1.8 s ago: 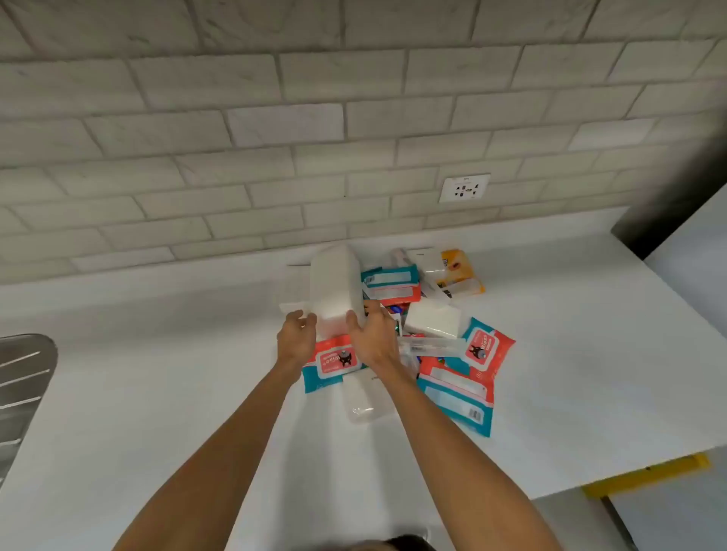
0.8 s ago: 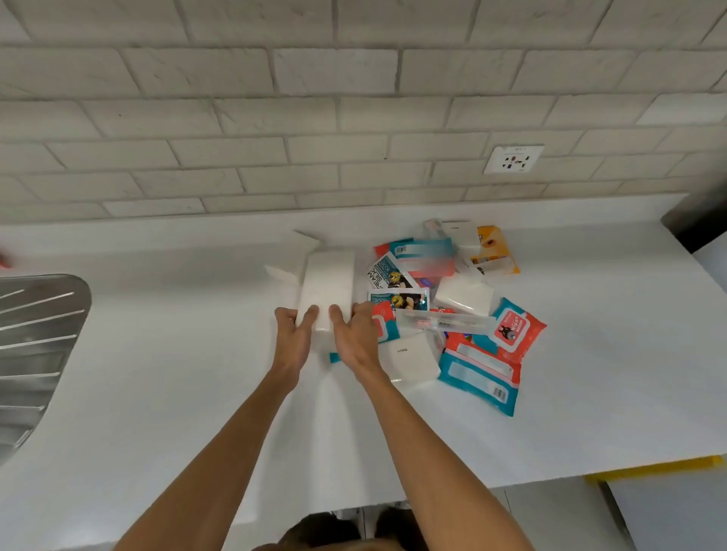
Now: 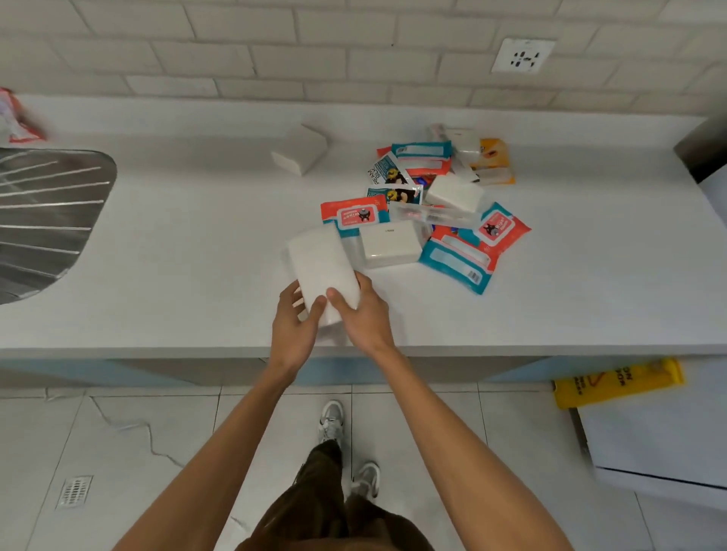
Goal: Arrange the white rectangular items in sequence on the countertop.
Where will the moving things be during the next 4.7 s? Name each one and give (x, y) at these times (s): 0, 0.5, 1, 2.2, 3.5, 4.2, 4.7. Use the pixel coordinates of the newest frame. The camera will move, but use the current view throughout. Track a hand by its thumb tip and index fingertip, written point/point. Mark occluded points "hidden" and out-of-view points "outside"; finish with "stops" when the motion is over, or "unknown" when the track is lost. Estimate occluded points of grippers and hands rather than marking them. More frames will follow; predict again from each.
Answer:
large white tissue pack: (324, 270) (333, 281) (362, 306) (615, 303) (703, 248) (713, 207) (696, 170)
left hand: (322, 296)/(303, 282) (299, 243)/(293, 232) (328, 286)/(314, 287) (614, 300)/(598, 279) (722, 219)/(664, 219) outside/(708, 217) (712, 194)/(689, 188)
right hand: (331, 287)/(348, 271) (349, 309)/(375, 310) (404, 318)/(412, 326) (695, 309)/(694, 307) outside (721, 243)/outside outside

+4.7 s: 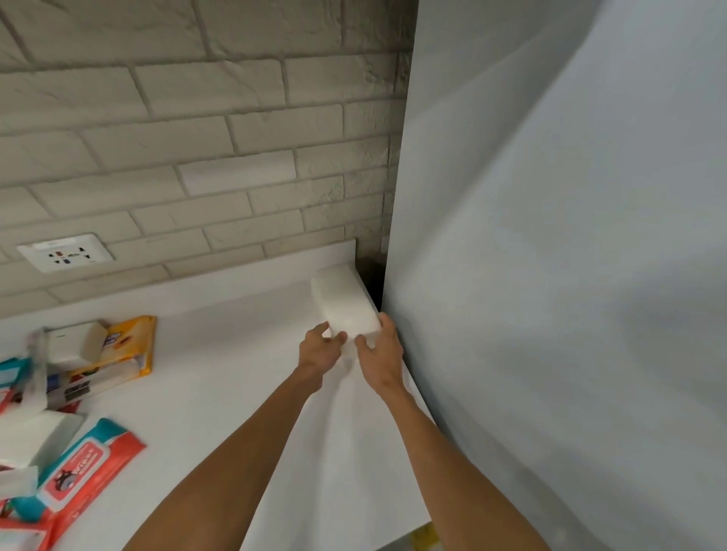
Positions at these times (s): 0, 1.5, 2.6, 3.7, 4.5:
large white tissue pack: (345, 300) (353, 284) stops
left hand: (343, 334)/(333, 325) (329, 317)/(317, 302) outside outside outside
right hand: (360, 337)/(379, 314) (382, 305)/(388, 298) (17, 543)/(33, 506) outside outside

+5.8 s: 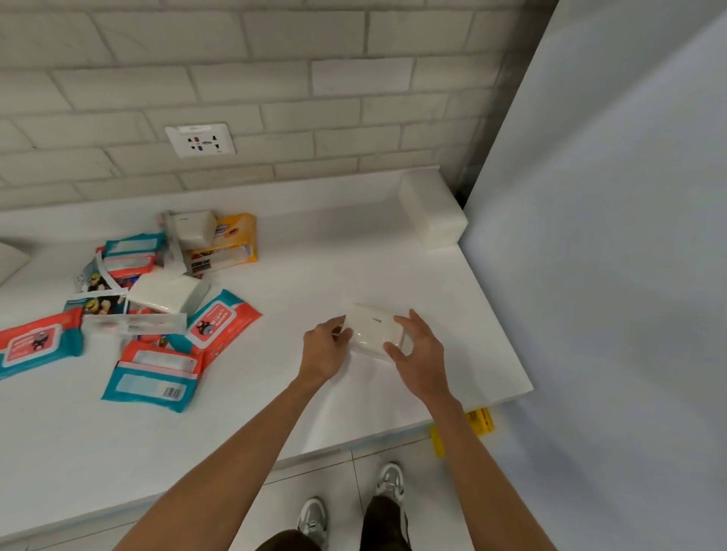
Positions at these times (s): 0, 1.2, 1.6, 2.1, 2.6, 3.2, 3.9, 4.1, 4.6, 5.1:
small white tissue pack with printed mark: (374, 329) (395, 251) (384, 232) (384, 217) (383, 207) stops
left hand: (348, 329)/(346, 321) (396, 292)/(382, 265) (391, 260)/(374, 232) (365, 244)/(368, 216) (373, 238)/(375, 206) (372, 231)/(375, 199) (376, 228)/(380, 196) (382, 221)/(380, 196) (380, 214)/(377, 198) (366, 222)/(355, 204)
right hand: (387, 345)/(397, 319) (396, 268)/(407, 255) (392, 251)/(395, 233) (398, 239)/(391, 229) (390, 238)/(393, 205) (391, 234)/(393, 200) (410, 188)/(415, 162) (422, 190)/(436, 175) (420, 193)/(433, 174) (426, 181)/(441, 163)

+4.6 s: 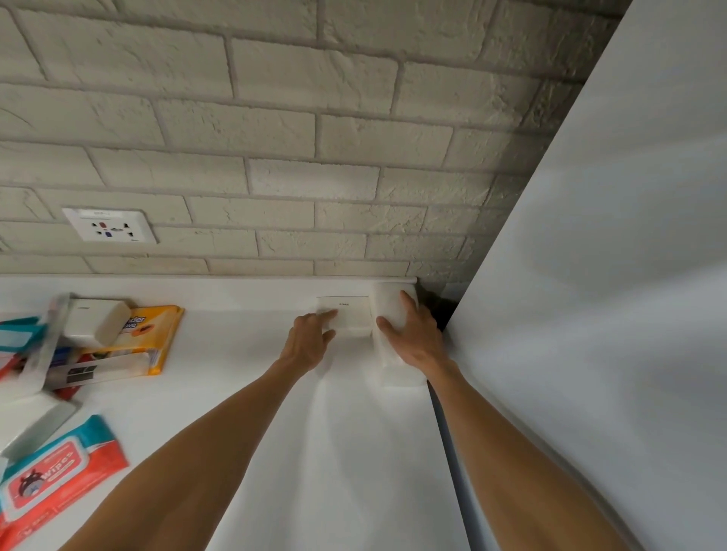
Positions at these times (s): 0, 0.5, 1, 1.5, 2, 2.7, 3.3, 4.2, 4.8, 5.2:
left hand: (331, 333)/(332, 310) (300, 350)/(294, 321) (123, 454)/(117, 413) outside outside outside outside outside outside outside
right hand: (380, 318)/(404, 292) (384, 309)/(410, 285) (201, 447)/(243, 396) outside outside outside outside outside outside outside

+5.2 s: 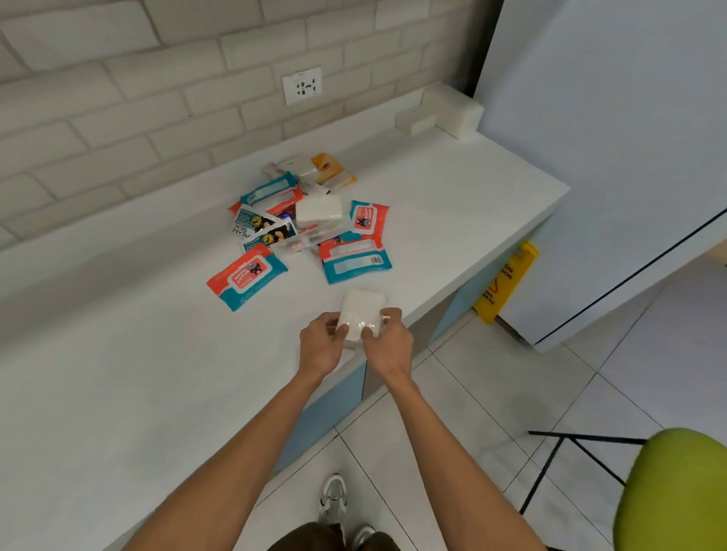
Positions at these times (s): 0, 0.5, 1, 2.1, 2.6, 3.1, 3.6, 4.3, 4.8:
small white tissue pack: (361, 314) (426, 281) (458, 242) (451, 178) (447, 156) (436, 136) (422, 98) (420, 101) (418, 103)
left hand: (345, 326)/(341, 317) (414, 285)/(410, 276) (444, 239)/(429, 233) (446, 177)/(439, 174) (446, 156)/(436, 158) (435, 136)/(425, 137) (421, 95)/(412, 98) (425, 101)/(411, 101) (428, 110)/(412, 112)
right hand: (365, 327)/(383, 313) (426, 289)/(453, 271) (456, 244)/(482, 236) (464, 168)/(469, 169) (464, 145)/(462, 146) (453, 127)/(451, 121) (441, 89)/(437, 89) (441, 98)/(433, 90) (446, 94)/(450, 85)

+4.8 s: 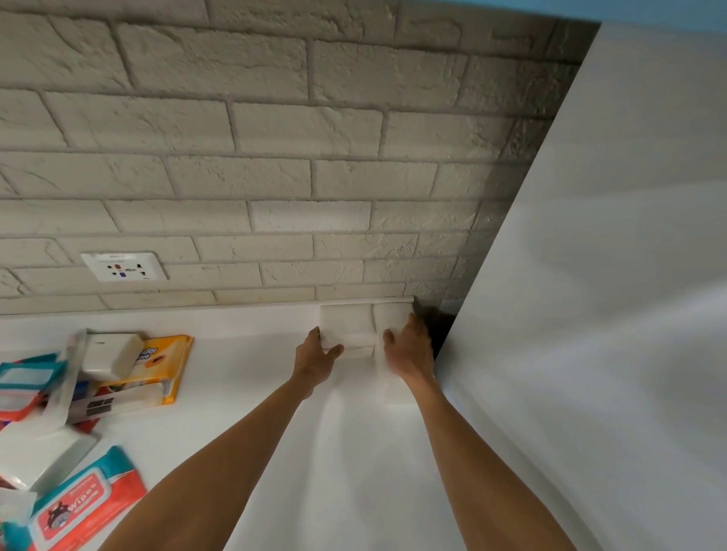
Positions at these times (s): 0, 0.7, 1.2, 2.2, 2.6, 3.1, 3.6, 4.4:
small white tissue pack: (40, 456) (40, 456) (40, 456) (38, 444) (64, 441) (142, 431) (246, 421) (325, 392)
left hand: (340, 346)/(325, 335) (322, 353)/(302, 332) (171, 401)/(166, 381) outside outside/(3, 444) (90, 451)/(90, 443) (208, 436)/(203, 434) (303, 410)/(293, 409)
right hand: (388, 332)/(412, 315) (386, 324)/(411, 306) (249, 375)/(271, 353) (21, 470)/(56, 454) (46, 461)/(81, 447) (144, 449)/(159, 438) (261, 442)/(264, 416) (348, 439)/(341, 407)

